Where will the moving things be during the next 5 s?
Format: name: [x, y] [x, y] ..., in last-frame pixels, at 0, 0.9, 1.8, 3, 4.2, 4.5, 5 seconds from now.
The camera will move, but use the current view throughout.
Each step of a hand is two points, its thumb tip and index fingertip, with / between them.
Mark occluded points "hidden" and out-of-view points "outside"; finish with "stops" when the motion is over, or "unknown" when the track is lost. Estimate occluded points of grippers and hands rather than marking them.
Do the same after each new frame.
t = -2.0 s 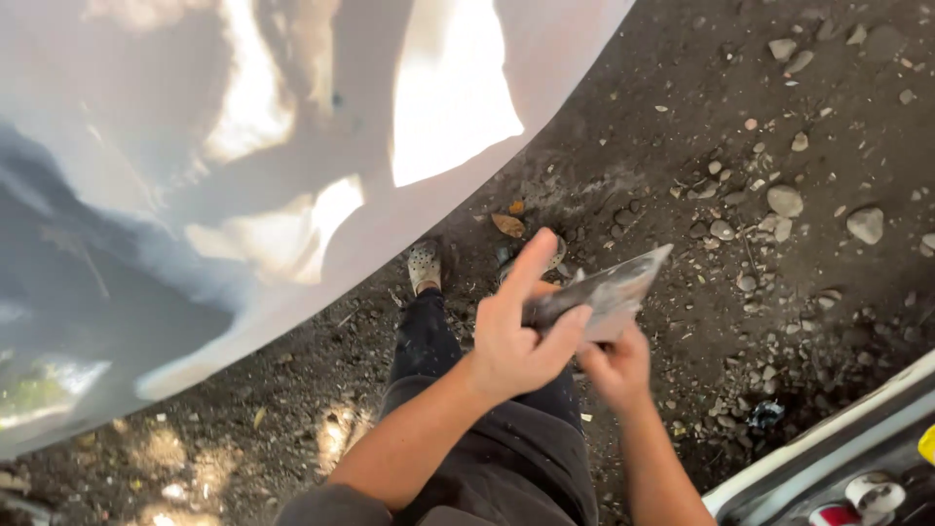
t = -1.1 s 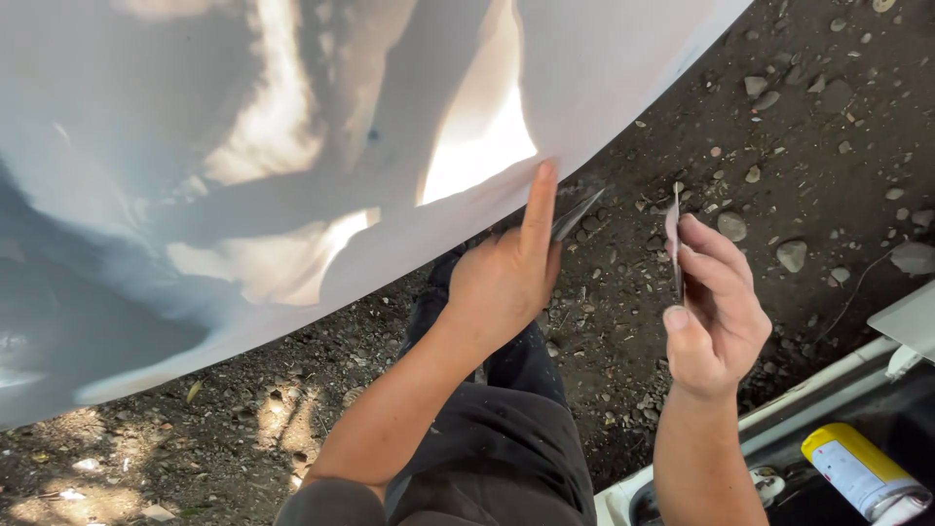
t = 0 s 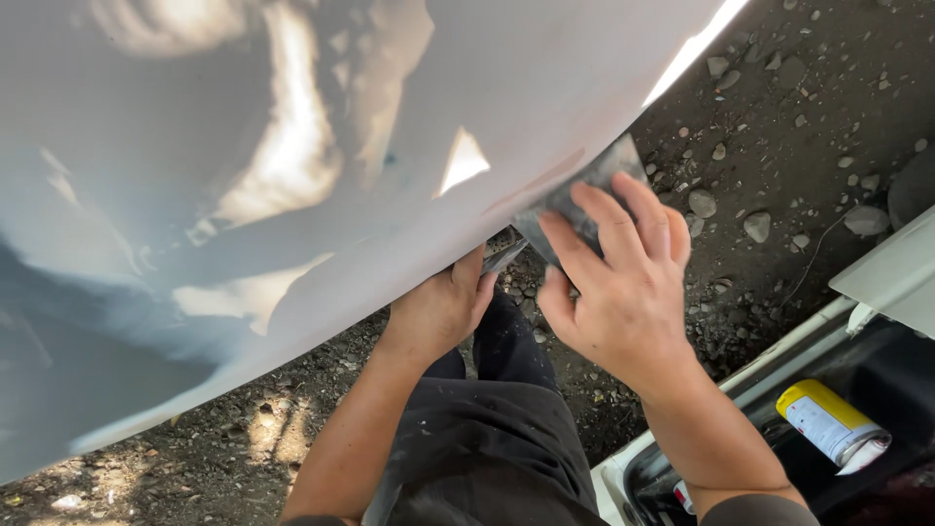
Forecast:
large metal putty spreader: [501, 259] [512, 315] [538, 128] [674, 52] hidden hidden outside
small metal putty spreader: [587, 202] [691, 235] outside outside hidden hidden hidden
left hand: [492, 277]/[475, 227] [500, 322]/[444, 207] [547, 154]/[349, 43] [645, 60]/outside unknown
right hand: [560, 268]/[551, 218] [682, 293]/[687, 235] outside outside unknown

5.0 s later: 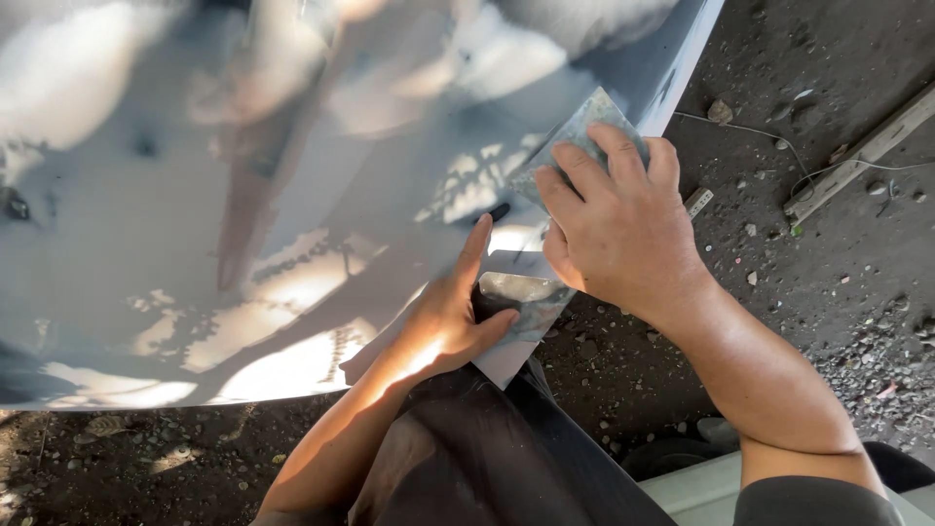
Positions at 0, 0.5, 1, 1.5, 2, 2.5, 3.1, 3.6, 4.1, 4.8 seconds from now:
large metal putty spreader: [517, 317] [505, 320] [516, 305] [587, 288] [632, 255] [727, 134] [644, 240] [637, 246] [617, 250] [532, 333]
small metal putty spreader: [581, 155] [686, 238] [715, 217] [795, 160] [796, 182] [806, 176] [691, 64] [721, 95] [739, 256] [636, 315]
left hand: [510, 316]/[481, 216] [498, 318]/[476, 204] [506, 305]/[480, 214] [584, 298]/[559, 235] [629, 272]/[570, 193] [704, 142]/[698, 40] [635, 261]/[607, 176] [630, 261]/[598, 174] [609, 267]/[597, 245] [512, 349]/[488, 317]
right hand: [559, 220]/[548, 170] [672, 281]/[682, 227] [725, 264]/[726, 210] [824, 213]/[810, 159] [824, 228]/[796, 181] [831, 218]/[804, 177] [688, 136]/[685, 94] [720, 156]/[709, 116] [777, 309]/[750, 270] [655, 353]/[633, 316]

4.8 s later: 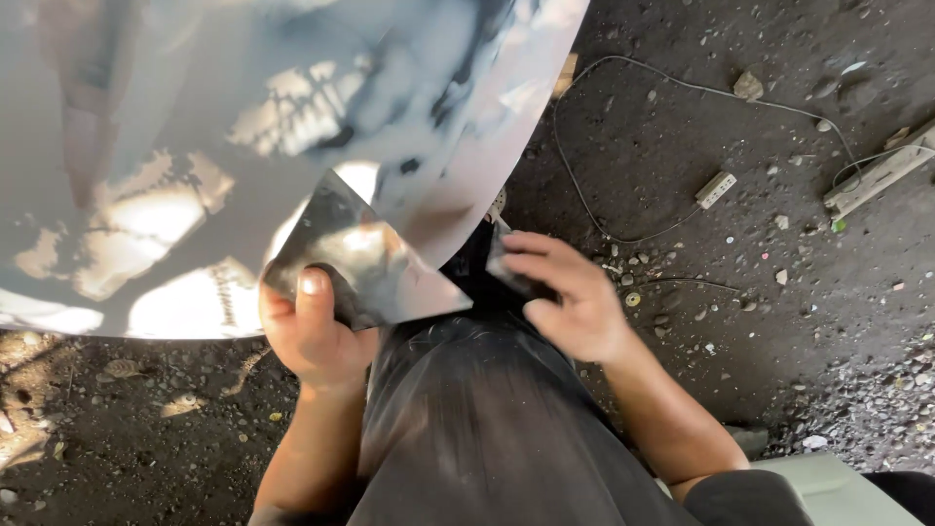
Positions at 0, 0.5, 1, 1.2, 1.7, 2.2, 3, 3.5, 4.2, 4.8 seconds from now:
large metal putty spreader: [358, 260] [373, 257] [368, 252] [364, 258] [309, 261] [310, 248] [319, 248] [327, 249] [301, 275] [304, 273]
small metal putty spreader: [514, 263] [546, 120] [537, 79] [609, 103] [571, 219] [544, 146] [488, 234] [459, 279] [421, 303] [440, 289]
left hand: [320, 271]/[310, 239] [339, 255]/[354, 233] [329, 249]/[341, 231] [331, 248]/[344, 230] [270, 257]/[284, 228] [273, 249]/[290, 226] [287, 247]/[298, 220] [291, 249]/[306, 225] [262, 283]/[275, 252] [265, 281]/[280, 255]
right hand: [533, 306]/[510, 263] [546, 184]/[529, 141] [556, 129]/[532, 95] [633, 167]/[622, 103] [584, 248]/[578, 188] [557, 164]/[559, 74] [512, 241]/[510, 157] [464, 305]/[445, 245] [429, 327]/[394, 281] [445, 320]/[413, 277]

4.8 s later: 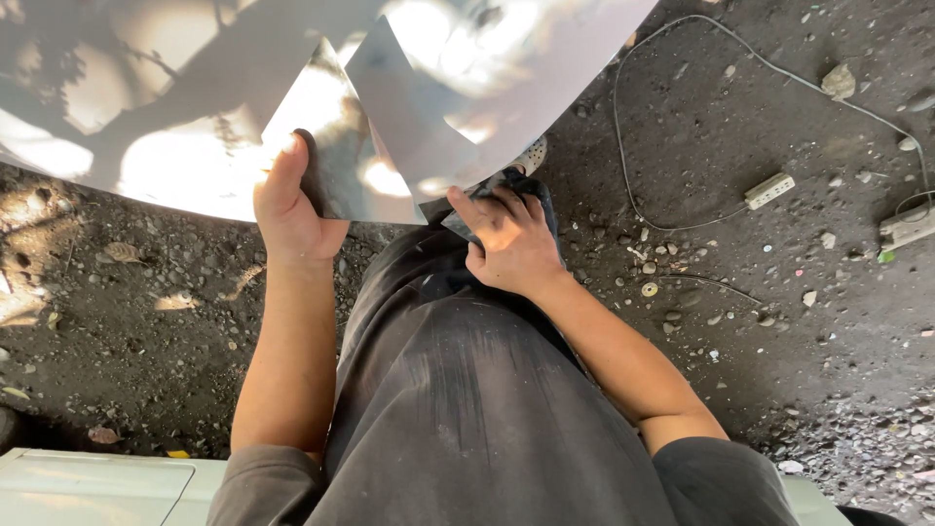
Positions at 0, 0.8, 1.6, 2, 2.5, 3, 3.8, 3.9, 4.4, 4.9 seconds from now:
large metal putty spreader: [336, 146] [456, 155] outside outside outside outside outside outside outside outside
small metal putty spreader: [479, 212] [575, 142] outside outside outside outside outside outside outside outside
left hand: [291, 143]/[312, 118] [416, 130]/[443, 102] outside outside outside outside outside outside outside outside
right hand: [476, 249]/[453, 190] [560, 176]/[570, 91] outside outside outside outside outside outside outside outside

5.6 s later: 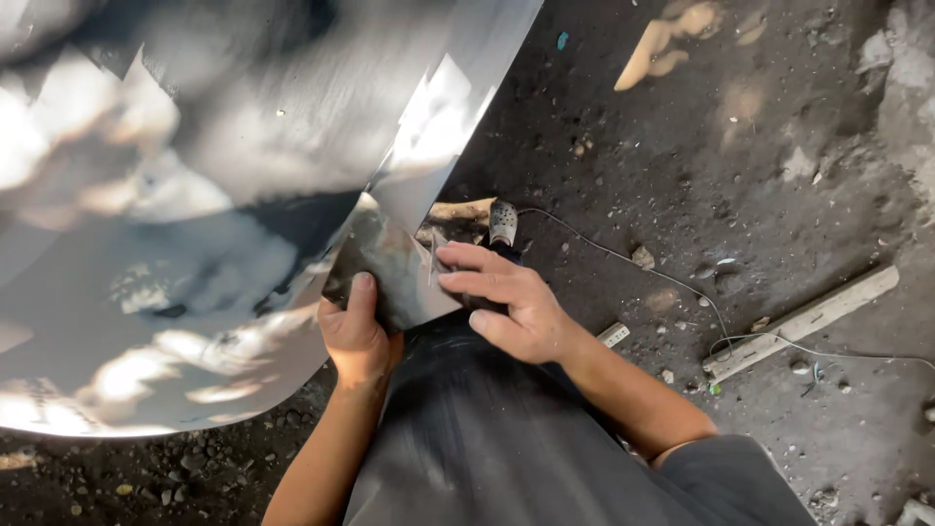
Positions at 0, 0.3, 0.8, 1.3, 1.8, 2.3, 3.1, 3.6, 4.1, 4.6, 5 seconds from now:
large metal putty spreader: [383, 269] [413, 207] [527, 152] [503, 175] [521, 154] [556, 103] [576, 91] [564, 93] [551, 121] [549, 131] [549, 140]
small metal putty spreader: [450, 270] [541, 184] [550, 181] [553, 61] [551, 47] outside outside outside outside outside outside
left hand: [367, 273]/[364, 243] [401, 220]/[396, 196] [516, 171]/[506, 162] [490, 178]/[489, 172] [509, 154]/[505, 130] [544, 103]/[537, 69] [556, 95]/[548, 79] [543, 96]/[526, 76] [531, 127]/[516, 105] [522, 136]/[514, 115] [523, 139]/[519, 121]
right hand: [479, 321]/[448, 282] [551, 227]/[531, 187] [574, 203]/[547, 166] [565, 83]/outside [551, 97]/[523, 15] [547, 51]/outside outside outside outside [562, 18]/outside [559, 19]/outside

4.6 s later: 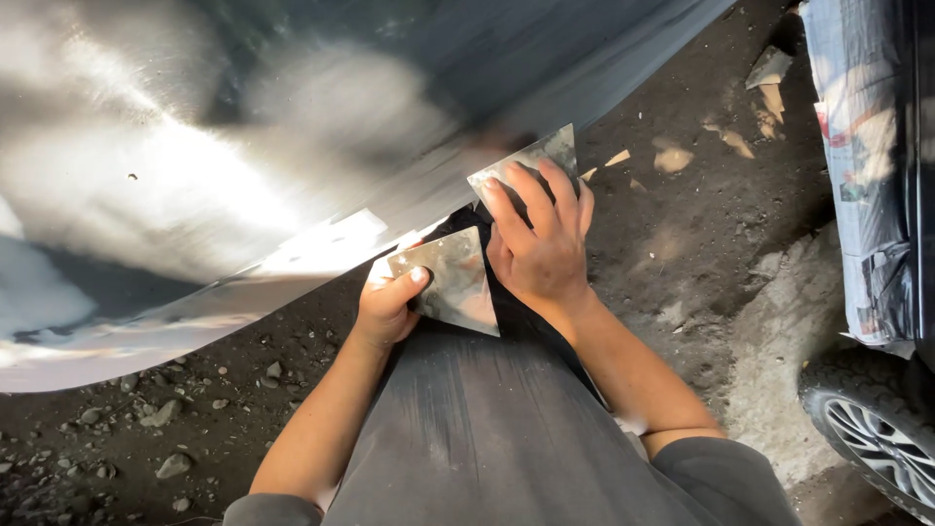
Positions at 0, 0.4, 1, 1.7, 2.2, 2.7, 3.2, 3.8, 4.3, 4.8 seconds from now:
large metal putty spreader: [450, 281] [447, 284] [465, 272] [505, 251] [502, 221] outside outside outside outside outside
small metal putty spreader: [529, 175] [527, 181] [648, 130] [743, 82] outside outside outside outside outside outside
left hand: [422, 275]/[432, 241] [423, 274]/[435, 246] [439, 263]/[454, 221] [489, 254]/[500, 231] [484, 221]/[489, 193] outside outside outside outside outside
right hand: [502, 218]/[489, 185] [497, 221]/[485, 187] [642, 194]/[640, 144] [746, 160]/[746, 97] outside outside outside outside outside outside

